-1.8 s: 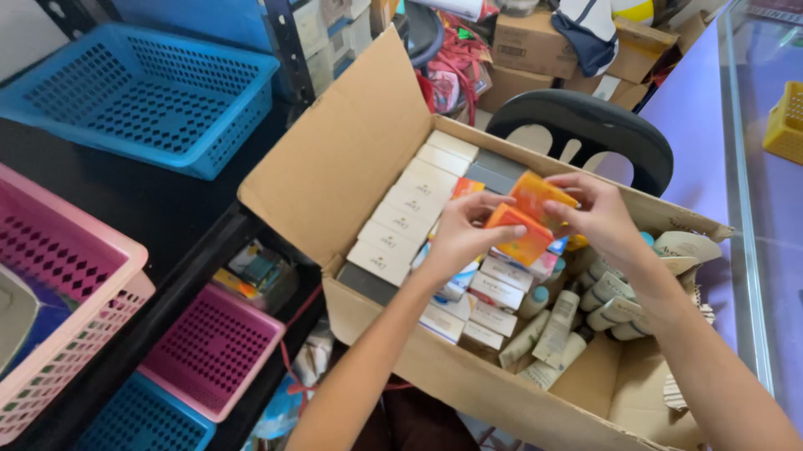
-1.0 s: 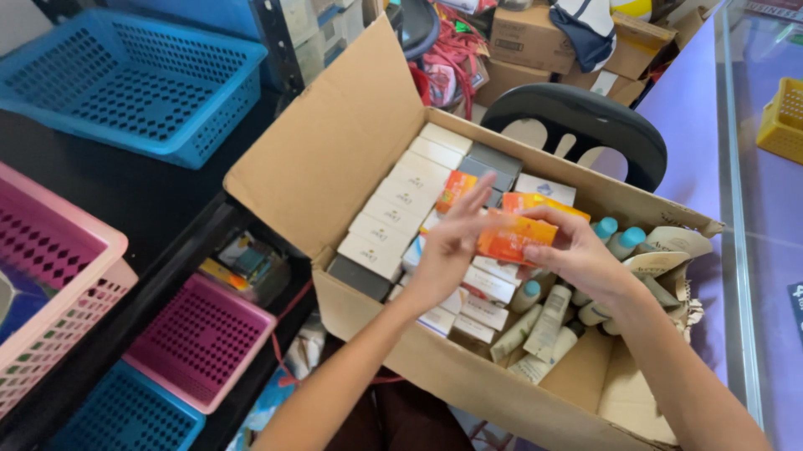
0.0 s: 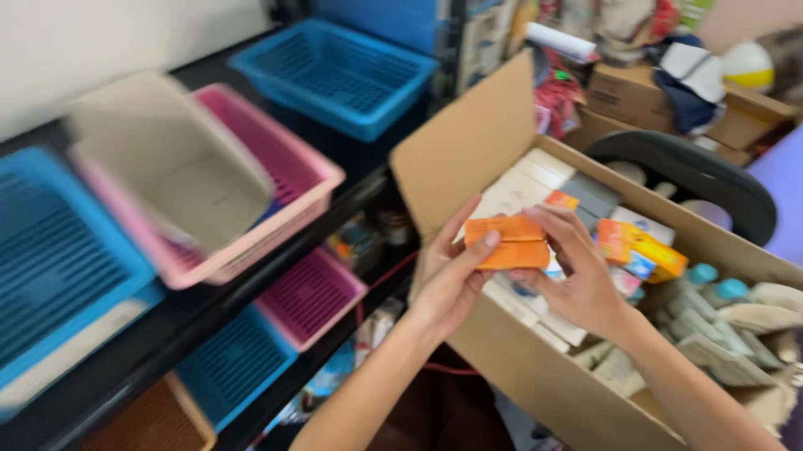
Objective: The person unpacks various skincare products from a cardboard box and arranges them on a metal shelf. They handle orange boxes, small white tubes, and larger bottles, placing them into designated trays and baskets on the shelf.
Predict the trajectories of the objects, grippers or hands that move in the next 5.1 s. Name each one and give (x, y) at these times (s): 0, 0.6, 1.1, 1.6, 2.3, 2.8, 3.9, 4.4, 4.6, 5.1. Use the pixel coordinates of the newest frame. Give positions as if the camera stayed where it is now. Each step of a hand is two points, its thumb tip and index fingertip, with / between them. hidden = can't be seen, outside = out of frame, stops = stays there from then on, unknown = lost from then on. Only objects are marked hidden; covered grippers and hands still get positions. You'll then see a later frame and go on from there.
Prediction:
orange soap box: (511, 256) (376, 288) outside hidden outside outside outside stops
orange soap box: (504, 229) (334, 274) outside hidden outside outside outside stops
orange soap box: (561, 202) (561, 202) (561, 202) (561, 202) (561, 202) (561, 202) (561, 202) (561, 202) (561, 202) (536, 218)
orange soap box: (612, 241) (612, 241) (612, 241) (612, 241) (612, 241) (612, 241) (612, 241) (612, 241) (612, 241) (584, 239)
left hand: (487, 236)/(480, 198) (266, 296)/(315, 278) outside unknown
right hand: (513, 276)/(528, 214) (384, 301)/(381, 260) outside unknown

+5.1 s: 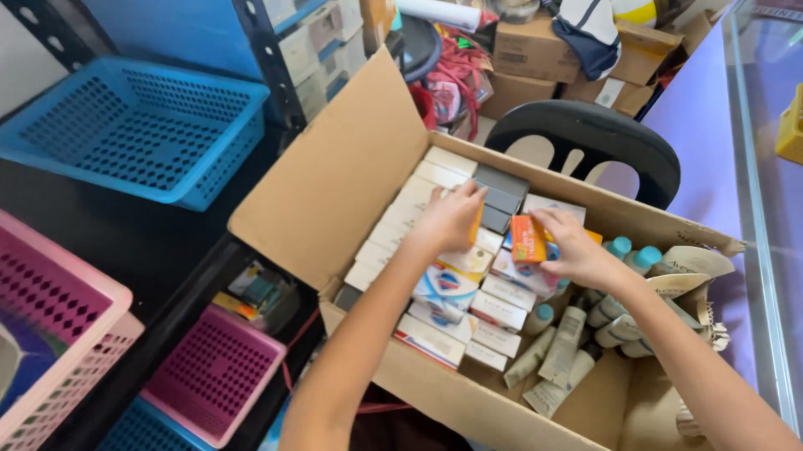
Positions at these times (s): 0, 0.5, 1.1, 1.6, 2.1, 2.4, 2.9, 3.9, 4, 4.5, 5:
orange soap box: (474, 220) (499, 228) (512, 233) (507, 246) (448, 261) (305, 384) outside hidden hidden hidden hidden
orange soap box: (528, 238) (523, 225) (529, 229) (502, 224) (469, 272) (324, 403) outside hidden hidden hidden hidden
left hand: (463, 241)/(484, 190) (521, 263)/(508, 192) (523, 257)/(474, 186) (482, 221)/(498, 218) (467, 296)/(436, 250) outside/(258, 387) outside unknown
right hand: (539, 270)/(530, 213) (531, 262)/(525, 192) (527, 264)/(530, 207) (509, 266)/(520, 214) (489, 262)/(465, 231) (359, 358)/(335, 305) outside unknown

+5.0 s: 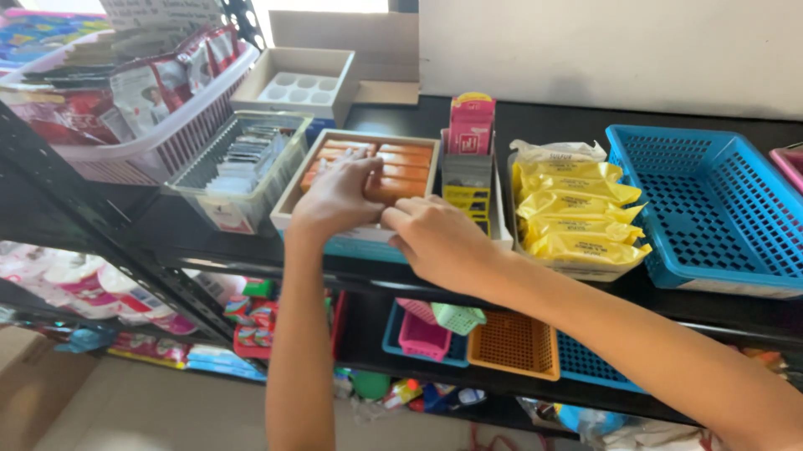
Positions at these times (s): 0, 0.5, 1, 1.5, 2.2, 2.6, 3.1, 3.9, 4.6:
Aveeno display box with white six-hole insert: (296, 84) (296, 84) (289, 82) (307, 82) (616, 92) outside outside outside outside
left hand: (382, 209)/(378, 162) (354, 132)/(353, 127) (348, 111)/(349, 116) (332, 79)/(327, 74) (464, 150)/(407, 71) (792, 388)/outside outside outside outside
right hand: (394, 243)/(392, 229) (388, 182)/(399, 184) (361, 102)/(344, 94) (356, 112)/(361, 106) (703, 206)/(716, 168) outside outside outside outside

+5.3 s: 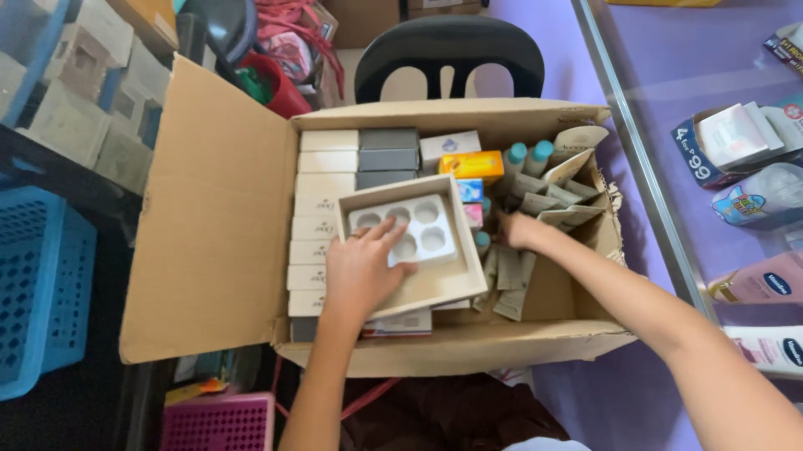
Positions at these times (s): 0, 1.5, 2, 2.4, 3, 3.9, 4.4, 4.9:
white Aveeno tube: (508, 261) (404, 195) stops
white Aveeno tube: (516, 293) (516, 293) (516, 293) (505, 296) (512, 279) (426, 213) (374, 203) (375, 200)
left hand: (412, 270)/(401, 226) (405, 272)/(400, 210) (406, 272)/(397, 224) (403, 274)/(391, 226) (403, 271)/(390, 224) (398, 277)/(367, 210) (398, 273)/(362, 215) (396, 275)/(392, 233)
right hand: (503, 239)/(497, 213) (404, 189)/(387, 172) (471, 146)/(467, 138) (492, 287)/(480, 282) (507, 297)/(508, 295) (448, 198)/(437, 174) (378, 200)/(378, 177) (379, 200)/(374, 180)

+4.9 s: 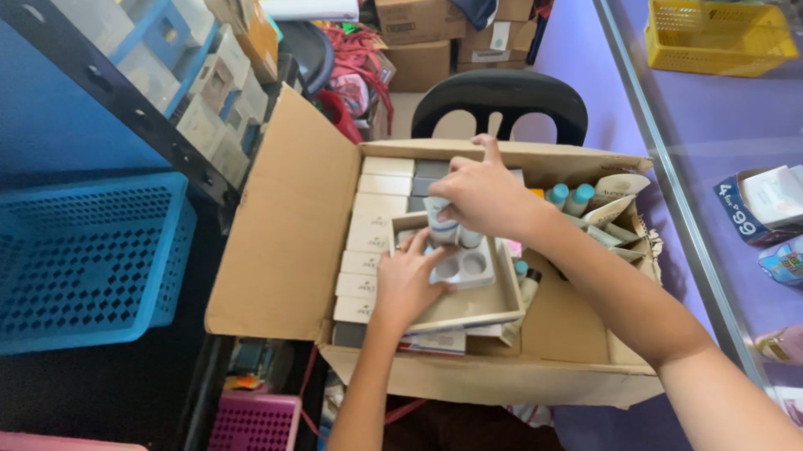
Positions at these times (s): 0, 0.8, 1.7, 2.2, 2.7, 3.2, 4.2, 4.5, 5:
white Aveeno tube: hidden hidden (558, 321) (562, 343) (572, 252) (421, 250) (407, 244) (396, 225) (393, 220)
left hand: (451, 294)/(451, 253) (452, 287)/(451, 246) (451, 290)/(450, 249) (451, 290)/(450, 249) (450, 290)/(448, 250) (440, 279)/(397, 216) (424, 267)/(406, 237) (413, 262)/(390, 224) (407, 264)/(382, 214)
right hand: (445, 221)/(442, 202) (601, 232)/(596, 218) (571, 265)/(570, 249) (567, 351)/(541, 340) (584, 275)/(550, 259) (428, 260)/(409, 230) (406, 232)/(410, 227) (417, 224)/(406, 221) (399, 200)/(364, 184)

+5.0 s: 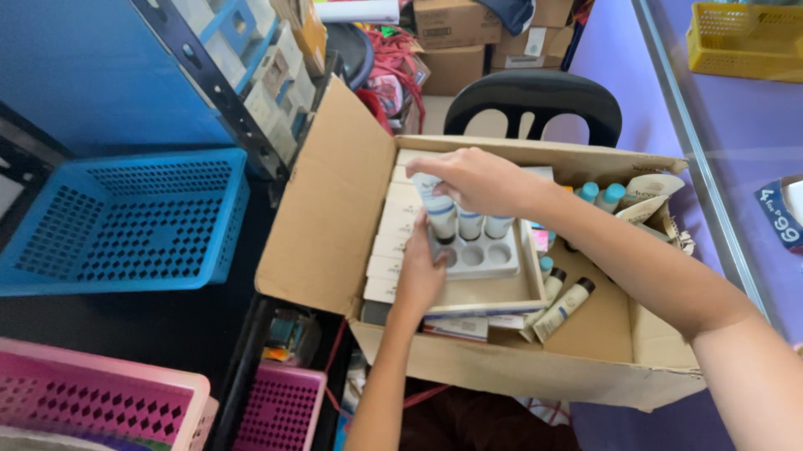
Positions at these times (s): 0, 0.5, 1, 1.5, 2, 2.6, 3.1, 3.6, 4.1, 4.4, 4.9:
white Aveeno tube: (563, 309) (563, 309) (563, 309) (563, 309) (557, 317) (572, 309) (573, 219) (501, 238) stops
left hand: (445, 255)/(424, 206) (448, 262)/(428, 216) (452, 262)/(416, 202) (461, 261)/(432, 208) (474, 286)/(486, 240) (472, 281)/(474, 269) (465, 285)/(471, 271) (464, 286)/(468, 254) (461, 286)/(475, 245) (465, 282)/(477, 247) (468, 277)/(476, 250)
right hand: (444, 189)/(411, 173) (449, 199)/(411, 186) (446, 202)/(420, 190) (507, 239)/(504, 226) (579, 305)/(557, 293) (576, 307)/(572, 302) (583, 216)/(584, 197) (505, 241)/(508, 221) (516, 248)/(522, 232) (623, 254)/(633, 243) (651, 247)/(648, 253)

